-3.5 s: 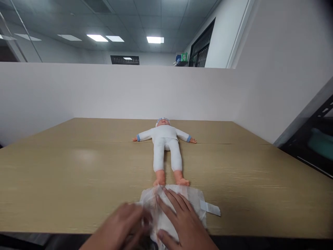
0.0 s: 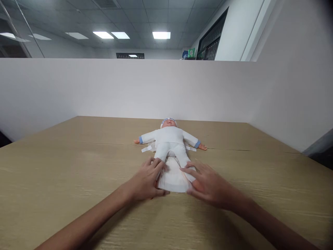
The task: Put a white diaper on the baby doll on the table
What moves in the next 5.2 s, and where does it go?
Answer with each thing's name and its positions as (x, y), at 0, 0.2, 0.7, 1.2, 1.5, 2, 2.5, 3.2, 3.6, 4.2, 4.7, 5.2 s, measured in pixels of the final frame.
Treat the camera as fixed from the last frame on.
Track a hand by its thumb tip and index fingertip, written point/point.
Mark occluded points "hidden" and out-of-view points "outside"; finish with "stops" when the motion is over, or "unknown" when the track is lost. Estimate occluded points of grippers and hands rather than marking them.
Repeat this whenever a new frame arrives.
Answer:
white diaper: (172, 175) (173, 173) (171, 146) (170, 152) (172, 152) (173, 156) (169, 152) (166, 155) (168, 156) (167, 155) (169, 154) (170, 155)
left hand: (166, 194)/(167, 173) (162, 183)/(166, 175) (165, 131)/(163, 135) unknown
right hand: (189, 188)/(182, 171) (188, 187)/(180, 171) (180, 134)/(179, 138) (184, 141)/(183, 144) (192, 154)/(197, 157) (192, 145)/(195, 153) (185, 155)/(181, 148) (161, 143)/(168, 142) (160, 144)/(166, 144) (168, 140)/(169, 138) (172, 175)/(173, 178) (173, 170)/(175, 173)

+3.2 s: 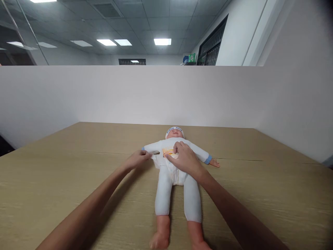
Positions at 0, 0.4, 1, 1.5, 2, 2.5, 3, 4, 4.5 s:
left hand: (155, 155)/(147, 161) (172, 148)/(165, 155) (169, 154)/(162, 149) (175, 183)/(172, 194) (177, 182)/(168, 186) (178, 181)/(172, 184) (176, 180)/(166, 171) (155, 156)/(152, 153) (160, 151)/(156, 148)
right hand: (168, 154)/(175, 153) (167, 155)/(173, 155) (175, 150)/(176, 148) (183, 193)/(184, 196) (182, 186)/(185, 189) (182, 186)/(185, 186) (188, 179)/(191, 179) (210, 165)/(206, 162) (194, 150)/(194, 150)

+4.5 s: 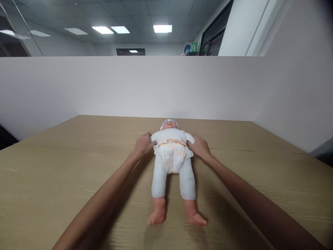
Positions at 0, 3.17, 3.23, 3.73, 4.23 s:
baby doll in white outfit: (172, 149) outside stops
white diaper: (173, 156) outside outside outside outside
left hand: (156, 142)/(152, 139) outside outside unknown

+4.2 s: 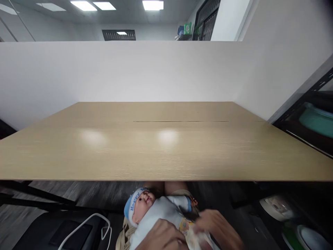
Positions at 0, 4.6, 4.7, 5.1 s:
baby doll in white outfit: (160, 218) (173, 214) (179, 207) (185, 184)

